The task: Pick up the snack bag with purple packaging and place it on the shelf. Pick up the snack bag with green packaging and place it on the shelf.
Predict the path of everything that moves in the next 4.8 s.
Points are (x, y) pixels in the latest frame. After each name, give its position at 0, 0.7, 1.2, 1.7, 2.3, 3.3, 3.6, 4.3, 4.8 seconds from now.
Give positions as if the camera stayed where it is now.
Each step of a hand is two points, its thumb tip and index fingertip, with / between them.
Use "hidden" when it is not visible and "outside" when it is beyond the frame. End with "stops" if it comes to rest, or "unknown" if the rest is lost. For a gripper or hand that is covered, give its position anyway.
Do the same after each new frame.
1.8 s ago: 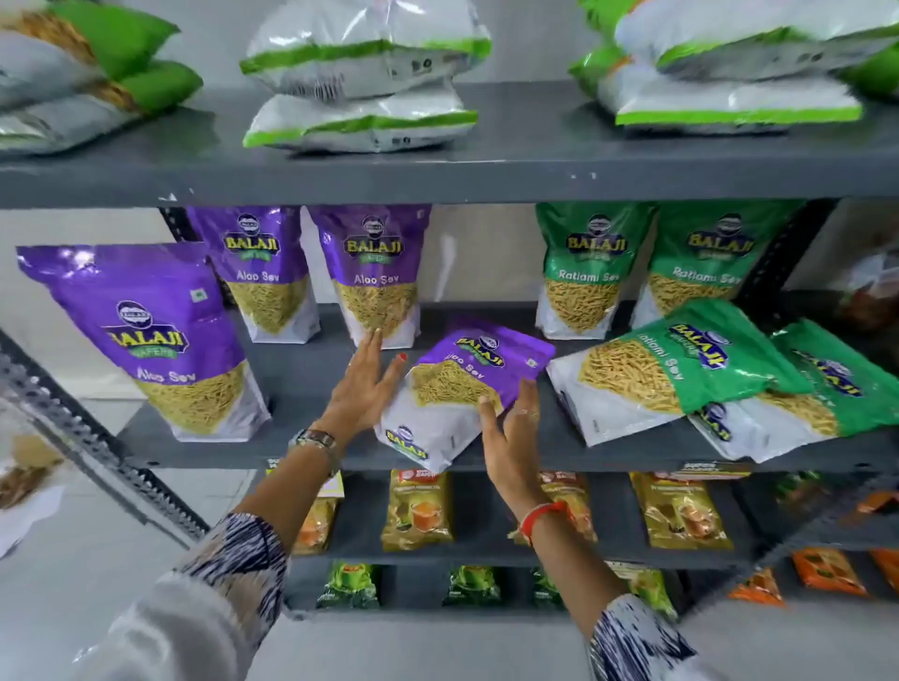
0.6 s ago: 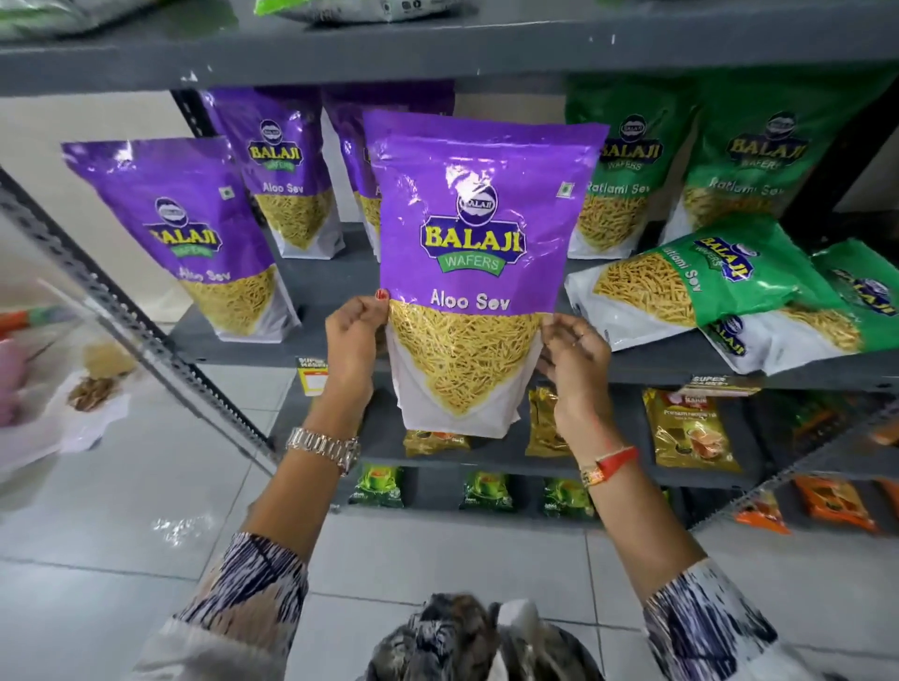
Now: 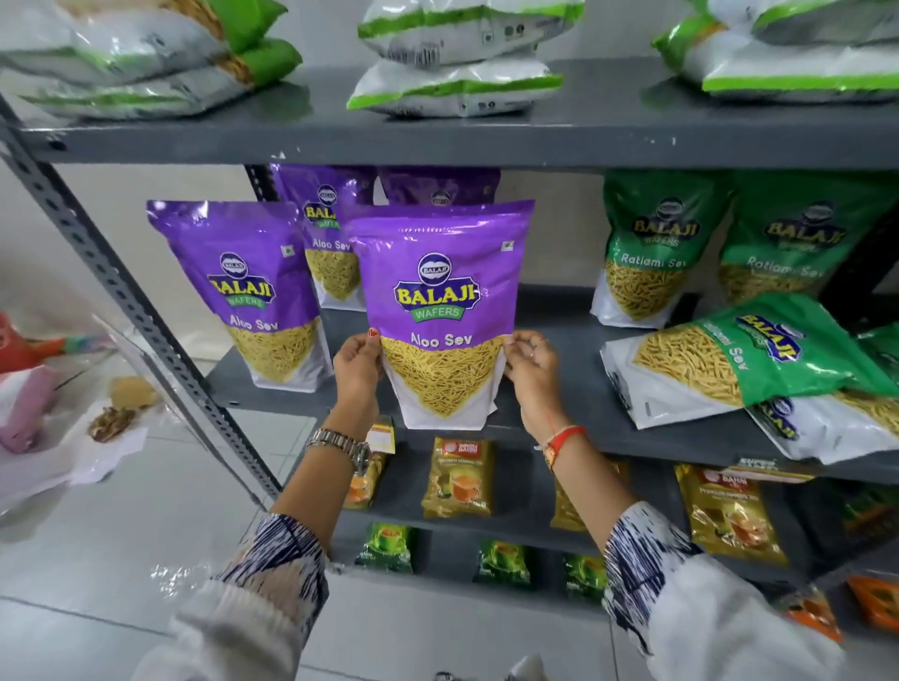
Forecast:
purple Aloo Sev snack bag: (440, 317) (401, 307) (562, 350) stops
green Ratlami Sev snack bag: (730, 358) (730, 358) (730, 358) (715, 359) (722, 373) (702, 319) (677, 310) stops
green Ratlami Sev snack bag: (850, 414) (850, 414) (850, 414) (850, 414) (850, 414) (850, 414) (850, 414) (850, 414) outside
left hand: (374, 334)/(381, 346) (350, 339)/(345, 325) (547, 323)/(546, 310) (690, 322)/(680, 337) (666, 353)/(663, 357) (632, 328)/(637, 330) (610, 326)/(621, 322) (847, 335)/(845, 325) (832, 357)/(820, 356)
right hand: (503, 341)/(503, 339) (465, 332)/(464, 326) (677, 381)/(692, 374) (735, 395)/(748, 399) (787, 413)/(780, 404) (769, 338)/(758, 331) (743, 324)/(734, 320) outside outside

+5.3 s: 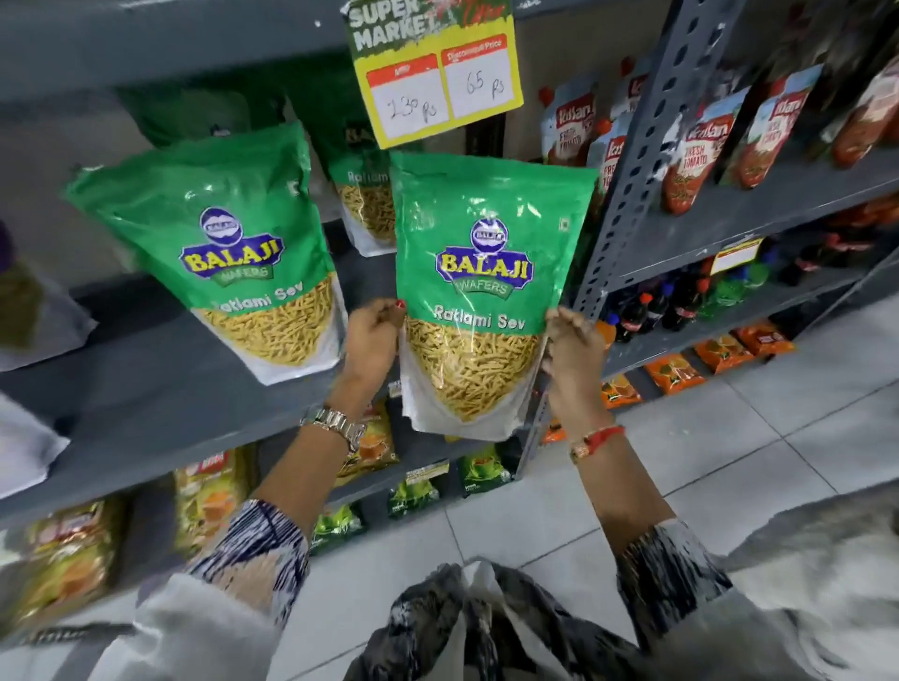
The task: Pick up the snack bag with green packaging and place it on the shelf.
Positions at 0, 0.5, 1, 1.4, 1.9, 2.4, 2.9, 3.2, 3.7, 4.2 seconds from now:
green Ratlami Sev snack bag: (242, 270) (242, 270) (242, 270) (242, 270) (242, 270) (242, 270) (244, 269) (249, 272) (249, 277) (259, 288)
green Ratlami Sev snack bag: (480, 295) (463, 315) (446, 230) (428, 224) (441, 230) stops
left hand: (399, 307)/(408, 313) (374, 336)/(382, 350) (367, 257)/(378, 257) (362, 265)/(367, 257) (397, 287)/(394, 269) (373, 338)/(371, 328) (180, 323)/(188, 325) (216, 323)/(232, 320) (219, 329)/(226, 323) (155, 365)/(154, 353)
right hand: (549, 313)/(543, 307) (547, 326)/(543, 316) (515, 229)/(509, 225) (486, 225)/(479, 225) (491, 243)/(469, 243) (502, 281)/(505, 274) (317, 302)/(339, 291) (315, 291)/(323, 291) (314, 297)/(327, 296) (283, 358)/(290, 349)

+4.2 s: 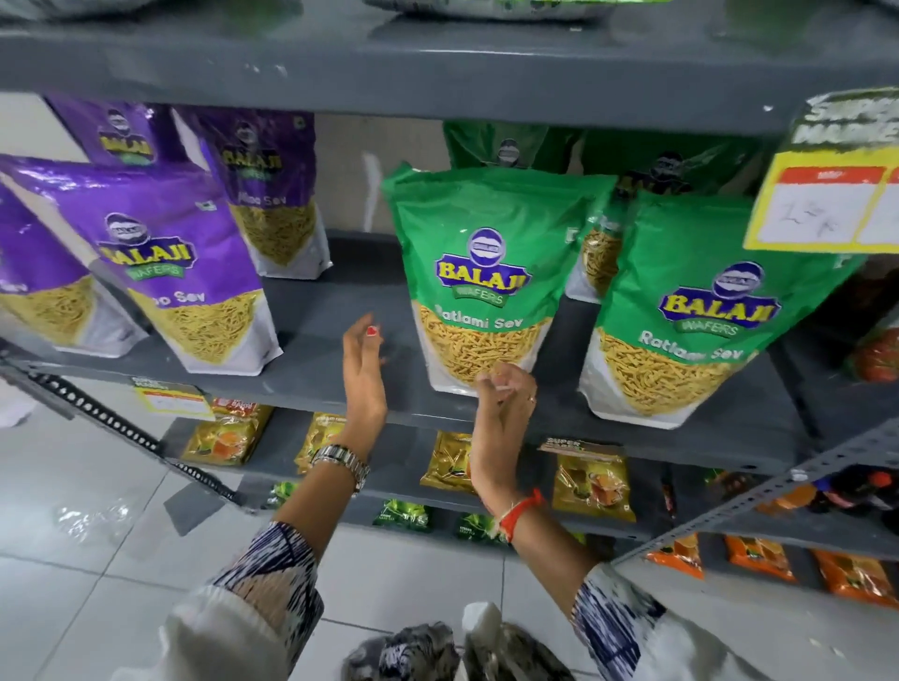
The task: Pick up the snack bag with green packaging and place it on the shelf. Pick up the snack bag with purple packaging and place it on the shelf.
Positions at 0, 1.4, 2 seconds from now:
purple Aloo Sev snack bag: (171, 277) (183, 268) (189, 267)
left hand: (373, 329)/(375, 317) (157, 287)/(168, 279) outside
right hand: (479, 375)/(487, 368) (231, 291)/(258, 286) (47, 331)/(105, 312)

